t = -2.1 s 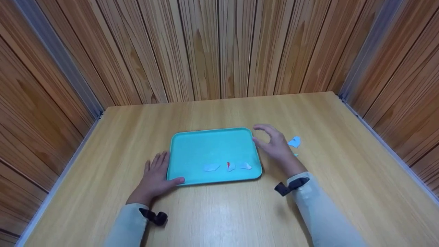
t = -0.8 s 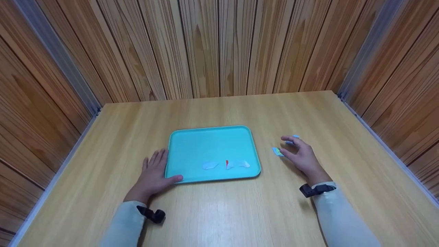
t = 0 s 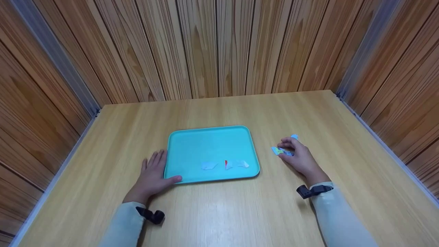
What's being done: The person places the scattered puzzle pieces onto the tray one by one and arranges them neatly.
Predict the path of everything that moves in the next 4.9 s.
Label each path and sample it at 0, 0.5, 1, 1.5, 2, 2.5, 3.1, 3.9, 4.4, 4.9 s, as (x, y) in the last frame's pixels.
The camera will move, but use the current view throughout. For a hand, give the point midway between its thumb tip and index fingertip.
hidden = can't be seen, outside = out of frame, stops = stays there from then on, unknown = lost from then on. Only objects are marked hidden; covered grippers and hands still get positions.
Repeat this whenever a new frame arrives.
blue and yellow patterned puzzle piece: (282, 152) (277, 149) (259, 148) (248, 147) (237, 149) (226, 149) (218, 150) (214, 153) stops
right hand: (283, 148) (278, 145) (260, 143) (249, 143) (237, 145) (227, 146) (218, 147) (214, 150) stops

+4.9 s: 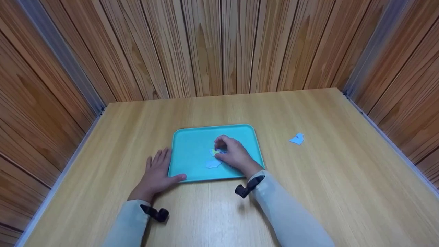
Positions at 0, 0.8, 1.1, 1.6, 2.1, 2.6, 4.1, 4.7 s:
right hand: (218, 149) (245, 134) (257, 132) (279, 131) (295, 132) (301, 134) (302, 140) (301, 139)

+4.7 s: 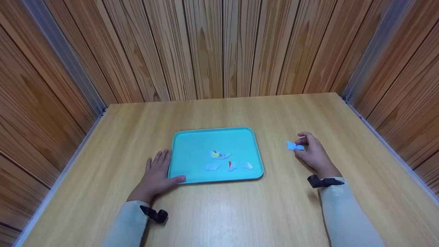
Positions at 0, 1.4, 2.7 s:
light blue puzzle piece: (296, 146) (273, 144) (249, 149)
right hand: (300, 143) (277, 141) (253, 145)

